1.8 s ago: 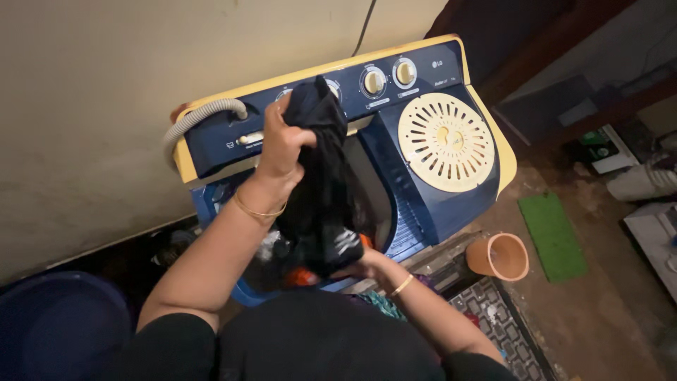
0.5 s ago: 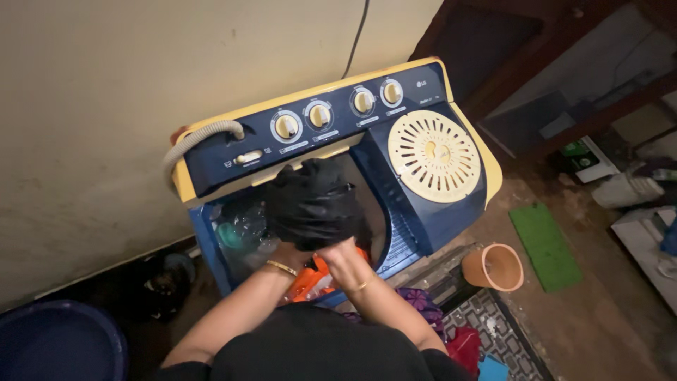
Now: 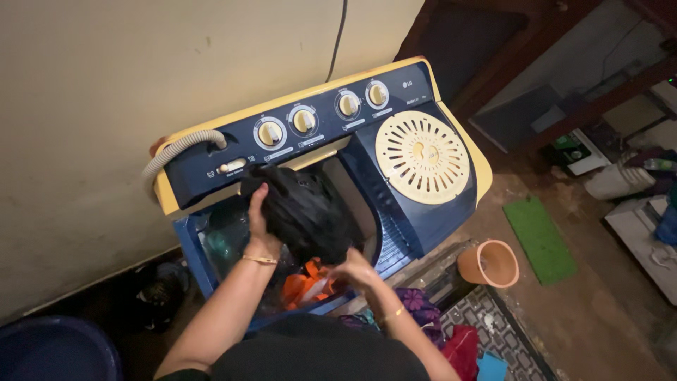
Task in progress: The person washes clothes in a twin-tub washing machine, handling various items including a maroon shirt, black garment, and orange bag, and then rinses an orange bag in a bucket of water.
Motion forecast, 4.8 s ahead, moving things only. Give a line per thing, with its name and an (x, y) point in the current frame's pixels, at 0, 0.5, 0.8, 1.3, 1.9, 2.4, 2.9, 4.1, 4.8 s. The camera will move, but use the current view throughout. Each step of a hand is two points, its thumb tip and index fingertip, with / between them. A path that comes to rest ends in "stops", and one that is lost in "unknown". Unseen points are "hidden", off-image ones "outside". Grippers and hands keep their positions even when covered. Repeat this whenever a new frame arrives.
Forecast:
black garment: (307, 214) (324, 237) (307, 223) (317, 232) (315, 241) (327, 263) (192, 254) (191, 277) (191, 277)
black garment: hidden hidden hidden hidden hidden hidden (315, 214) (311, 200) (393, 173)
small white cloth: (254, 274) (254, 274) (254, 274) (254, 274) (254, 274) (254, 274) (254, 274) (311, 249) (340, 227)
left hand: (263, 186)/(282, 178) (307, 230)/(315, 224) (265, 207)/(298, 200) (290, 206)/(312, 205) (331, 210)/(332, 218) (339, 247)/(341, 241) (190, 213)/(190, 210) (313, 257)/(295, 220) (336, 244)/(330, 225)
right hand: (330, 260)/(327, 245) (351, 203)/(326, 203) (338, 211)/(324, 211) (350, 206)/(323, 209) (288, 293)/(275, 284) (286, 305)/(284, 301) (250, 292)/(235, 260) (332, 181)/(341, 190) (465, 134)/(466, 154)

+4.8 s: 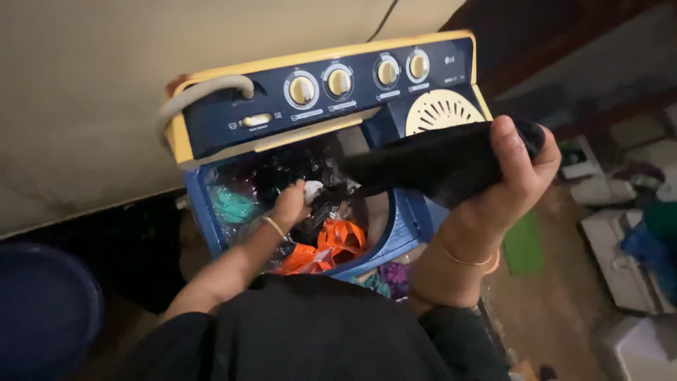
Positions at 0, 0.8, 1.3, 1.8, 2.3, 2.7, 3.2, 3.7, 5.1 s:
black garment: (428, 164) (323, 205) (315, 231) stops
small white cloth: (312, 192) (277, 211) (312, 167) (325, 167) (350, 204) (377, 172) (337, 191) (336, 196) (289, 200)
left hand: (308, 210)/(303, 189) (276, 219)/(260, 206) (296, 181)/(284, 156) (325, 177)/(314, 110) (316, 202)/(302, 168) (379, 180)/(360, 146) (304, 171)/(298, 148) (309, 164)/(311, 155) (274, 176)/(273, 179)
right hand: (508, 123)/(501, 146) (306, 238)/(301, 204) (281, 231)/(300, 170) (272, 232)/(278, 186) (379, 175)/(371, 172) (307, 228)/(316, 181) (343, 176)/(329, 170) (357, 220)/(315, 203) (276, 199)/(286, 188)

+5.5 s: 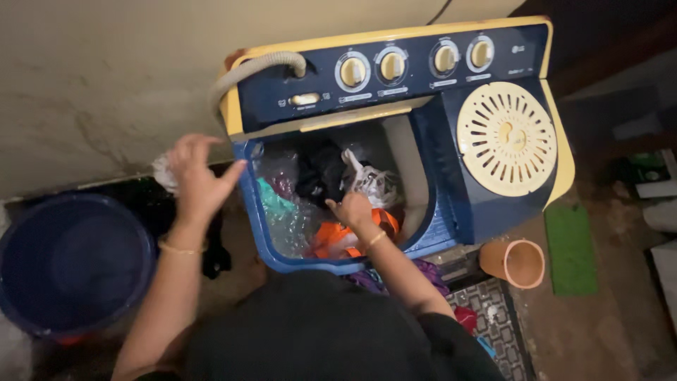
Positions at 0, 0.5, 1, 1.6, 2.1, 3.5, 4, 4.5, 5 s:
black garment: (320, 175) (324, 170) (463, 149) (393, 173) (289, 120) (338, 184) (350, 205) (291, 187) (320, 224)
small white cloth: (165, 171) (175, 225) stops
left hand: (243, 167)/(218, 146) (299, 207)/(287, 182) (348, 203)/(329, 131) (292, 141)/(300, 117) (251, 163)/(266, 64) (272, 150)/(289, 143) (325, 201)/(340, 191) (253, 169)/(272, 163) (339, 169)/(346, 176)
right hand: (326, 200)/(342, 195) (342, 152)/(346, 148) (617, 118)/(655, 100) (516, 162)/(545, 134) (293, 213)/(304, 158) (407, 208)/(398, 179) (346, 196)/(320, 185) (341, 193)/(339, 163) (311, 291)/(304, 276)

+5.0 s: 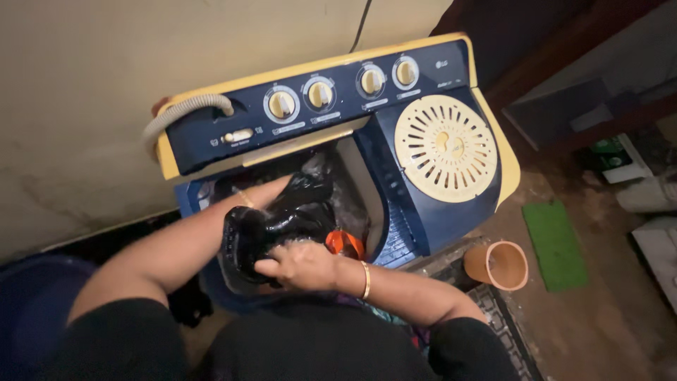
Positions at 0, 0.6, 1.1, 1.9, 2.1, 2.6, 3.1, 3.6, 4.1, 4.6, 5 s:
black garment: (286, 224) (299, 237) (172, 222) (168, 241) stops
maroon shirt: (262, 198) (262, 198) (262, 198) (262, 198) (268, 194) (295, 176) (433, 160) (313, 196) (339, 153) (311, 178) (305, 181)
left hand: (301, 175)/(309, 182) (319, 189)/(321, 191) (125, 196)/(117, 192) (264, 227)/(268, 223) (260, 219)/(264, 212) (280, 234)/(275, 178) (331, 215)/(327, 204) (312, 185)/(312, 181) (326, 172)/(331, 157) (268, 174)/(276, 137) (281, 194)/(301, 178)
right hand: (273, 279)/(266, 266) (286, 275)/(270, 271) (212, 252)/(213, 217) (269, 220)/(271, 203) (267, 227)/(270, 218) (318, 161)/(332, 157) (525, 103)/(542, 112) (332, 213)/(334, 171) (289, 195)/(286, 181) (368, 169)/(345, 161) (376, 158)/(334, 148)

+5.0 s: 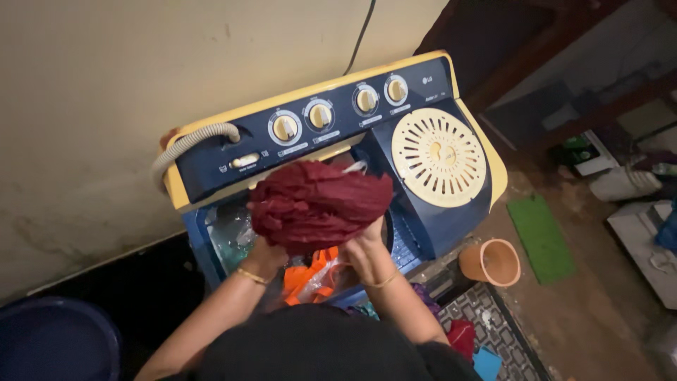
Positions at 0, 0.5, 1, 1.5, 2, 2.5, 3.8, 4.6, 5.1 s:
maroon shirt: (317, 205) (319, 222) (335, 252) (312, 231) (324, 236) (308, 235) (219, 224) (193, 249) (193, 249)
left hand: (294, 220)/(312, 204) (279, 185)/(301, 181) (333, 236)/(342, 219) (279, 210)/(301, 197) (308, 213)/(325, 208) (313, 199)/(325, 212) (198, 199)/(214, 205) (275, 236)/(273, 218) (266, 236)/(265, 215)
right hand: (385, 181)/(344, 173) (344, 248)/(349, 227) (358, 208)/(325, 209) (341, 202)/(325, 206) (349, 215)/(339, 210) (312, 247)/(309, 232) (221, 235)/(216, 188) (285, 251)/(278, 244) (277, 254)/(276, 252)

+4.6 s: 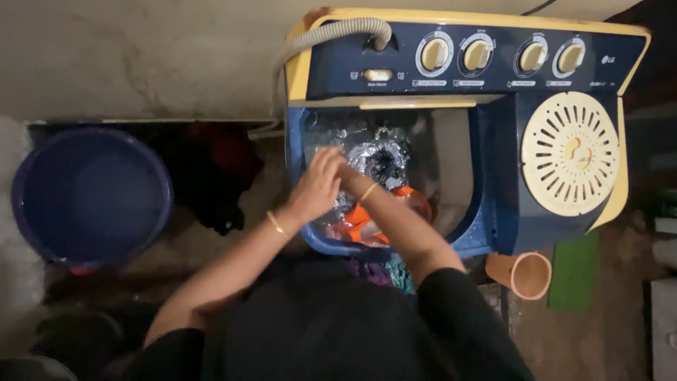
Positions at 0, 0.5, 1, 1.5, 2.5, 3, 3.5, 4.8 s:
teal cloth: hidden hidden (426, 149) (447, 191) (401, 181) (403, 208) (385, 238) (246, 133)
cream washer timer knob: (434, 54) (434, 54) (434, 54) (434, 54) (434, 54) (434, 54) (434, 54) (421, 28)
left hand: (337, 178)/(342, 157) (321, 172)/(327, 146) (361, 196)/(357, 144) (376, 141)/(377, 125) (382, 155)/(394, 144) (388, 153)/(392, 163) (385, 185)/(392, 199) (321, 148)/(327, 143)
right hand: (323, 180)/(316, 169) (312, 180)/(311, 177) (546, 94)/(529, 93) (564, 159)/(546, 145) (435, 178)/(396, 174) (407, 212)/(418, 191) (387, 250)/(390, 231) (431, 22)/(417, 47)

